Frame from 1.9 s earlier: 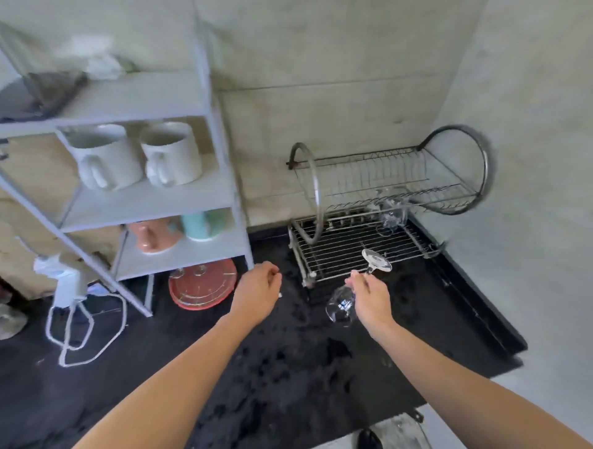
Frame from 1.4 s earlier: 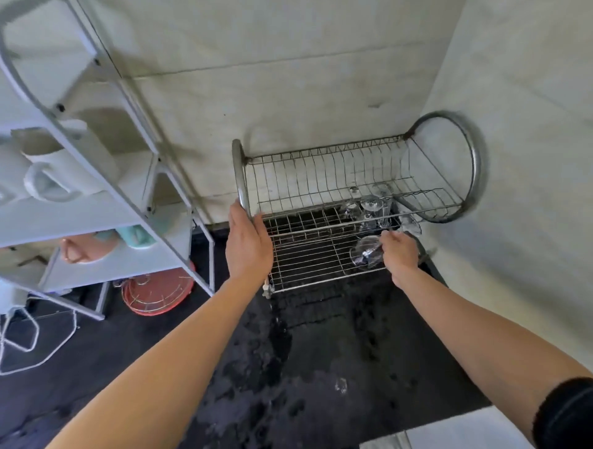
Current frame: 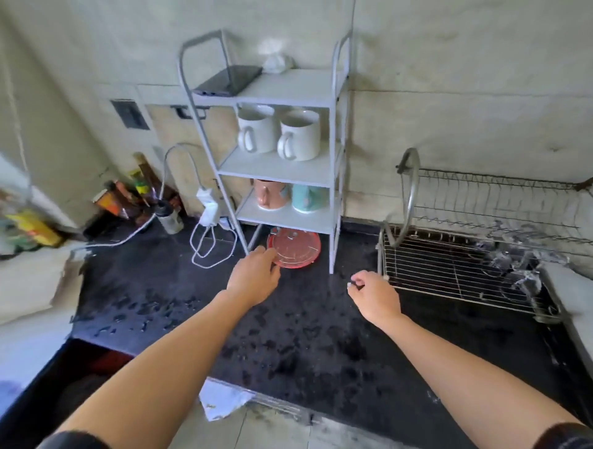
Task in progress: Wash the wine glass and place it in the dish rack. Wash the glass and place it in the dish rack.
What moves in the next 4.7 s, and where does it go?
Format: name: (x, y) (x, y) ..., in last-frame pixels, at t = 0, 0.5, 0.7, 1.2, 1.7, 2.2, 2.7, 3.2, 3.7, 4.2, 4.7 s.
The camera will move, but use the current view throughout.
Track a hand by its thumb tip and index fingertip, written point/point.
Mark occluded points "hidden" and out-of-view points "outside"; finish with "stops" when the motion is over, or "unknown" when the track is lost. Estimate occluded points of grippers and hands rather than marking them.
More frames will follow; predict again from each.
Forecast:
left hand: (276, 264)/(275, 261) (67, 307)/(70, 304) outside outside outside outside outside outside outside outside outside
right hand: (350, 284)/(351, 280) (162, 284)/(167, 278) (91, 292)/(98, 287) outside outside outside outside outside outside outside outside

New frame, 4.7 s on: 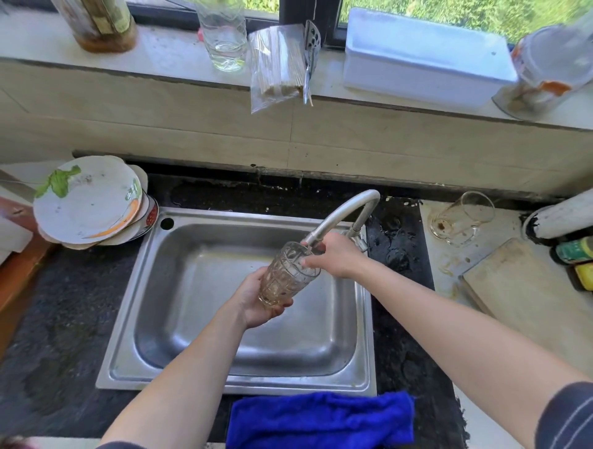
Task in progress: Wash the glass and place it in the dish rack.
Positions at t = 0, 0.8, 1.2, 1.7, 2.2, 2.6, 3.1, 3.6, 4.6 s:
patterned glass mug: (288, 274) (286, 269) (294, 273) (292, 275) (288, 267) (292, 268) (294, 271) (299, 247) (303, 231)
left hand: (278, 270)/(293, 279) (273, 263)/(288, 270) (276, 259)/(298, 274) (289, 266)/(303, 283) (279, 263)/(295, 276) (292, 255)/(289, 279) (296, 266)/(299, 266) (291, 274)/(296, 259) (285, 212)/(299, 223)
right hand: (299, 261)/(305, 253) (312, 258)/(315, 264) (311, 254)/(314, 262) (310, 260)/(312, 253) (325, 248)/(318, 252) (311, 277)/(310, 281) (316, 262)/(312, 268) (321, 251)/(323, 250) (335, 256)/(319, 252)

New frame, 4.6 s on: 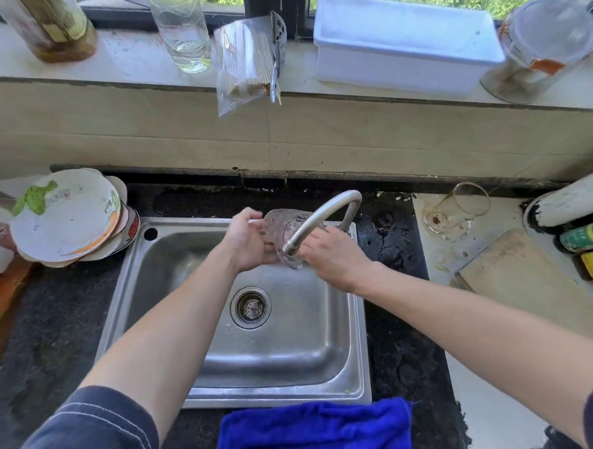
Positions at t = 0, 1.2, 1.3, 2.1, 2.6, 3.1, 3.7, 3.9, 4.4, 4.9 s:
patterned glass mug: (286, 236) (278, 261) (283, 258) (273, 260) (277, 252) (271, 261) (279, 262) (273, 268) stops
left hand: (266, 217)/(281, 227) (277, 233)/(284, 247) (278, 230)/(287, 247) (245, 269)/(266, 257) (251, 244)/(269, 234) (263, 242)/(272, 246) (273, 237)/(283, 252) (266, 250)/(271, 253) (261, 244)/(276, 254) (262, 259)/(274, 268)
right hand: (319, 261)/(302, 257) (310, 285)/(294, 271) (305, 275)/(290, 262) (307, 283)/(292, 279) (298, 273)/(281, 265) (301, 292)/(283, 284) (295, 282)/(280, 271) (294, 298)/(284, 290) (289, 284)/(278, 281) (275, 287)/(272, 275)

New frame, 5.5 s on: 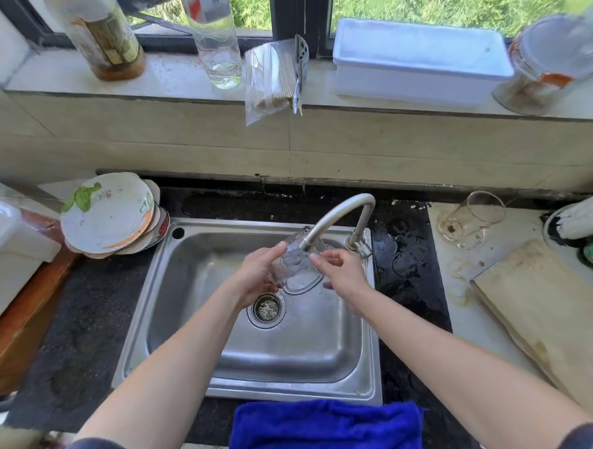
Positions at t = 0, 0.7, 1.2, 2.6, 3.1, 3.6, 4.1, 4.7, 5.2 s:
patterned glass mug: (296, 262) (309, 275) (319, 267) (316, 265) (316, 268) (311, 255) (316, 275) (306, 260) (305, 269)
left hand: (289, 244)/(290, 257) (303, 243)/(298, 257) (304, 256)/(300, 263) (296, 250)/(300, 250) (290, 255)/(295, 253) (287, 261)/(291, 256) (296, 285)/(299, 276) (280, 264)/(290, 253) (285, 250)/(296, 234)
right hand: (310, 256)/(318, 257) (327, 261)/(324, 271) (329, 248)/(324, 253) (308, 244)/(323, 225) (310, 240)/(315, 231) (307, 277)/(314, 254) (312, 261)/(317, 242) (307, 241)/(330, 228) (318, 241)/(315, 252)

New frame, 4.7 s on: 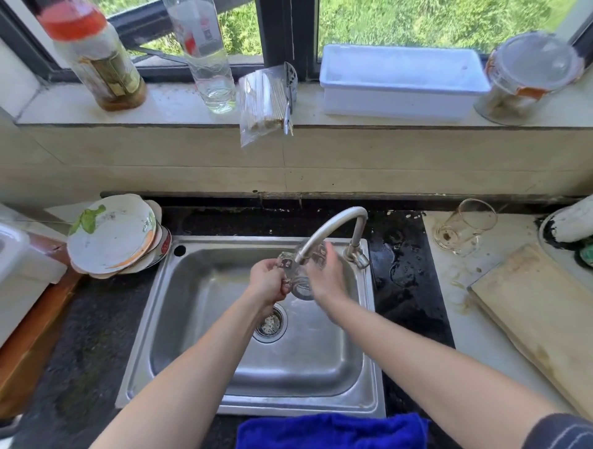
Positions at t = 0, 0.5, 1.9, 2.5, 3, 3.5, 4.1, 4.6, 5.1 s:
patterned glass mug: (304, 273) (300, 282) (320, 283) (315, 274) (316, 284) (299, 295) (329, 307) outside hidden
left hand: (278, 277)/(288, 267) (283, 263)/(292, 247) (310, 261)/(319, 263) (310, 273)/(300, 267) (303, 280)/(294, 253) (251, 283)/(255, 281) (293, 296)/(296, 298) (539, 437)/(537, 441) outside
right hand: (303, 254)/(326, 241) (314, 254)/(312, 264) (333, 269)/(315, 282) (329, 262)/(319, 265) (315, 261)/(322, 274) (292, 269)/(289, 275) (343, 306)/(344, 319) outside unknown

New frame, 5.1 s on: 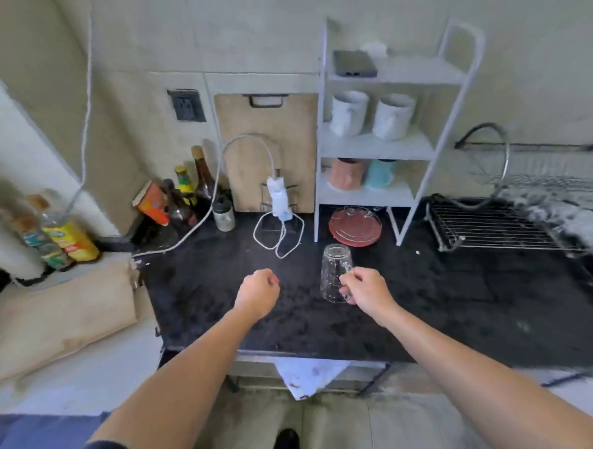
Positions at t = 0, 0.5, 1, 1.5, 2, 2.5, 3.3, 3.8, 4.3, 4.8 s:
patterned glass mug: (336, 273) (475, 254) (569, 217) (538, 189) (525, 192) (540, 193) hidden hidden hidden hidden
left hand: (270, 281)/(277, 286) (403, 247)/(407, 251) (518, 166)/(505, 154) (512, 165)/(498, 176) (510, 166)/(500, 176) (440, 223)/(434, 228) (137, 347)/(139, 350) outside outside outside
right hand: (342, 279)/(347, 292) (483, 260)/(492, 280) (558, 228)/(559, 248) (517, 208)/(524, 210) (510, 212)/(513, 218) (479, 244)/(476, 249) (204, 294)/(203, 292) (49, 370)/(52, 365) outside outside

